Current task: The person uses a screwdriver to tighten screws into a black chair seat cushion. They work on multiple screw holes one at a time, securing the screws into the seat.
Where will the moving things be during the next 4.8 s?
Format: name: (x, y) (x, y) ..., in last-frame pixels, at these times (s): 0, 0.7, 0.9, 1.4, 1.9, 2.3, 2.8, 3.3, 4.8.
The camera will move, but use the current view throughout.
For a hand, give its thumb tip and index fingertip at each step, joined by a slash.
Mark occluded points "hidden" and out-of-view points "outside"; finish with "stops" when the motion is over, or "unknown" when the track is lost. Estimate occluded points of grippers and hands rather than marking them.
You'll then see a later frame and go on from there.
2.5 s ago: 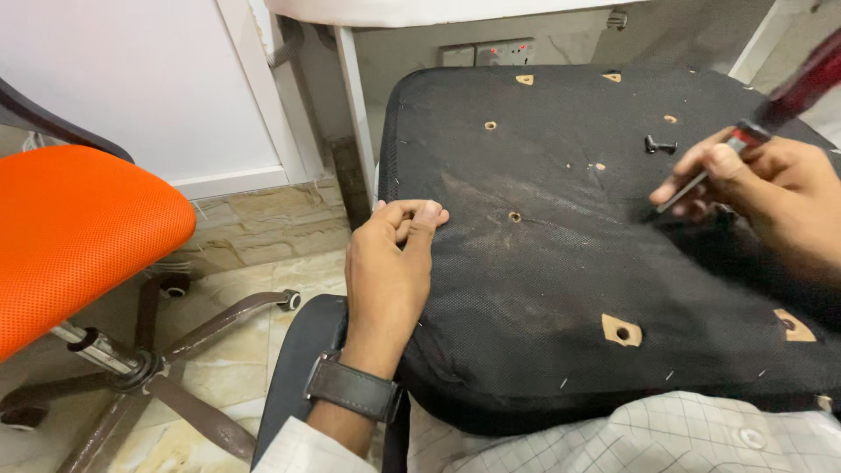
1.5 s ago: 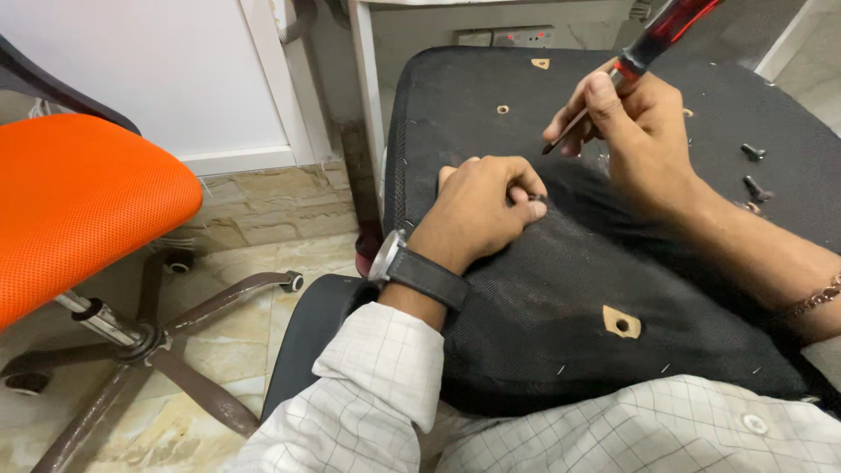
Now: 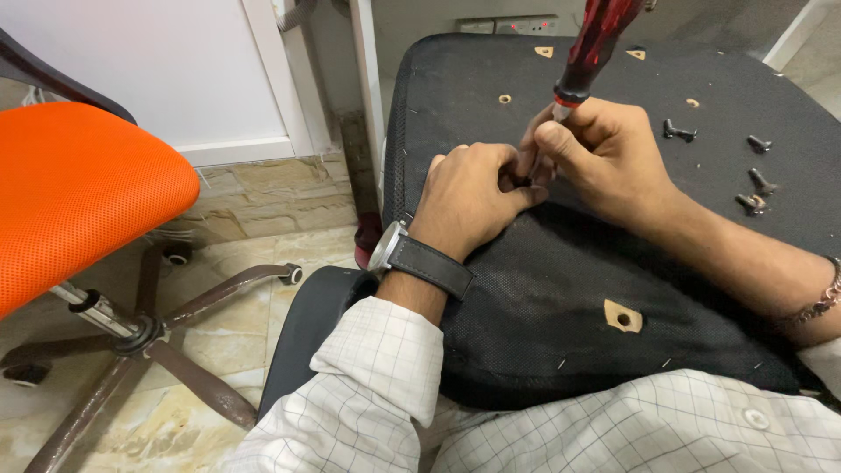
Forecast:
red and black screwdriver: (572, 92) (584, 85) (577, 89) (565, 84) (562, 74) (558, 76) (557, 81) (557, 86) (579, 78)
left hand: (541, 196)/(517, 184) (538, 198)/(523, 183) (535, 194)/(517, 186) (532, 186)/(518, 180) (533, 181)/(516, 184) (535, 186)/(511, 189) stops
right hand: (543, 128)/(531, 146) (560, 114)/(540, 144) (551, 120)/(533, 146) (533, 145)/(520, 135) (536, 138)/(521, 134) (534, 140)/(531, 148) (543, 122)/(539, 123) (543, 128)/(526, 130) (542, 132)/(534, 131)

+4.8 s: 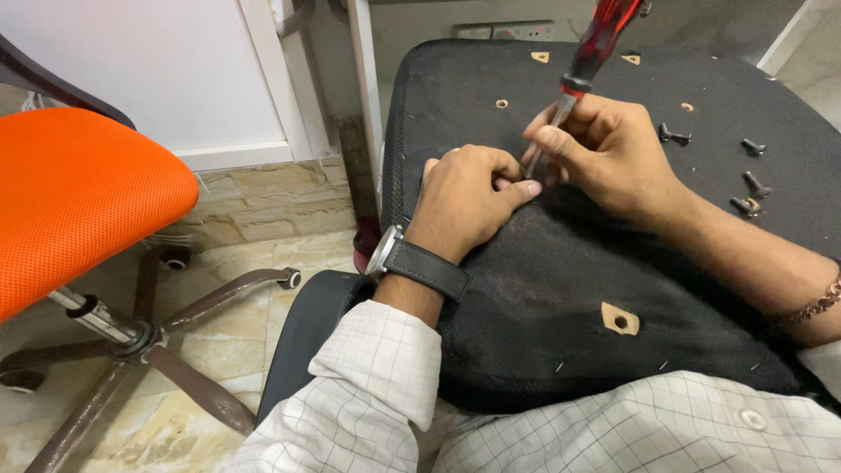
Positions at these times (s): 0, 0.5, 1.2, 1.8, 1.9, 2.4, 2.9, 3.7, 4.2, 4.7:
red and black screwdriver: (577, 81) (558, 94) (563, 86) (565, 95) (567, 98) (576, 89) (578, 87) (580, 80) (594, 88) (583, 81)
left hand: (535, 190)/(519, 187) (540, 199)/(526, 181) (538, 201)/(522, 188) (537, 203)/(524, 189) (537, 201)/(526, 189) (538, 196)/(523, 188) (541, 195)/(522, 190) (554, 186)/(545, 176) (562, 186)/(545, 175) (554, 187)/(545, 172)
right hand: (541, 135)/(533, 134) (533, 145)/(539, 146) (542, 142)/(536, 145) (538, 148)/(536, 152) (536, 152)/(540, 152) (544, 146)/(540, 151) (549, 144)/(538, 144) (560, 133)/(553, 134) (562, 136)/(562, 118) (562, 134)/(548, 134)

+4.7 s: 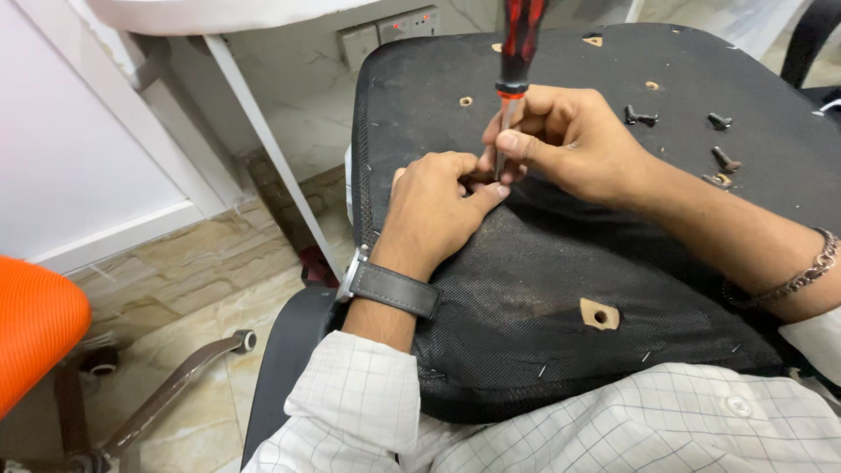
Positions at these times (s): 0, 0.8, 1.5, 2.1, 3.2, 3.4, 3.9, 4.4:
red and black screwdriver: (513, 84) (511, 86) (522, 92) (509, 97) (491, 88) (491, 89) (505, 89) (507, 88)
left hand: (507, 190)/(495, 177) (500, 194)/(482, 193) (499, 198)/(483, 194) (491, 198)/(476, 184) (487, 199)/(471, 193) stops
right hand: (503, 139)/(490, 140) (502, 136)/(481, 139) (499, 148)/(497, 147) (486, 152)/(483, 158) (481, 153)/(471, 152) (484, 154)/(469, 148) (484, 149)/(480, 144) (487, 140)/(486, 135)

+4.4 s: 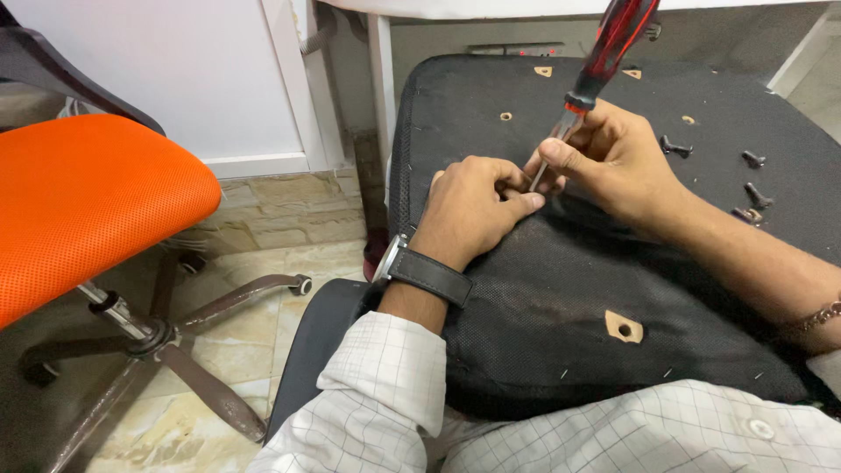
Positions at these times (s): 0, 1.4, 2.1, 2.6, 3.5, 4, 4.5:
left hand: (538, 203)/(523, 194) (545, 205)/(533, 188) (548, 220)/(519, 206) (543, 216)/(525, 198) stops
right hand: (550, 146)/(550, 142) (557, 154)/(541, 152) (550, 158)/(543, 158) (553, 153)/(538, 155) (554, 153)/(531, 156) (552, 154)/(534, 159) (543, 166)/(537, 180)

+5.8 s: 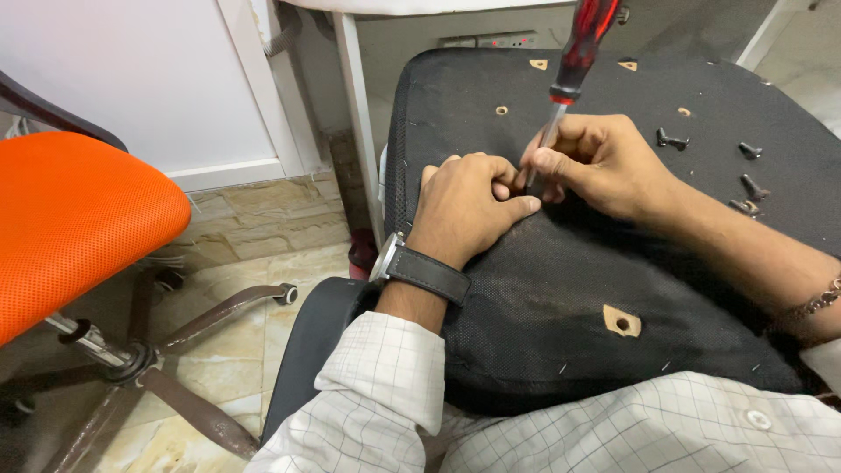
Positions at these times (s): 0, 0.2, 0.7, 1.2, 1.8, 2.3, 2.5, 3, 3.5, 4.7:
right hand: (535, 157)/(528, 163) (532, 161)/(523, 161) (535, 159)/(532, 159) (534, 155)/(535, 149) (548, 139)/(528, 141) (539, 146)/(522, 147) (534, 157)/(524, 161) (542, 146)/(520, 149) (546, 142)/(524, 139) (543, 142)/(527, 147)

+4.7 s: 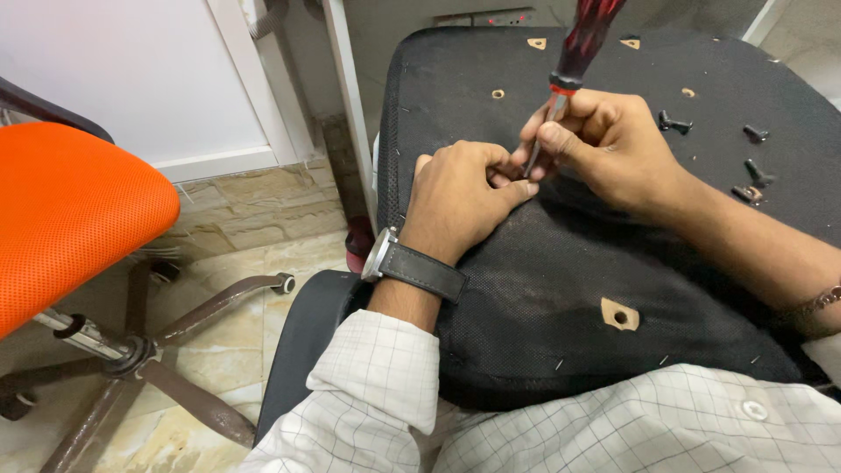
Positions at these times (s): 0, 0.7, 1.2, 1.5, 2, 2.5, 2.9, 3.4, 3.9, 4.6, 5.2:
right hand: (542, 128)/(526, 133) (536, 138)/(534, 135) (539, 141)/(529, 138) (538, 129)/(530, 134) (538, 130)/(533, 132) (538, 134)/(530, 135) (542, 131)/(530, 130) (536, 143)/(529, 141) (532, 142)/(533, 147) (538, 139)/(542, 127) (536, 139)/(528, 137)

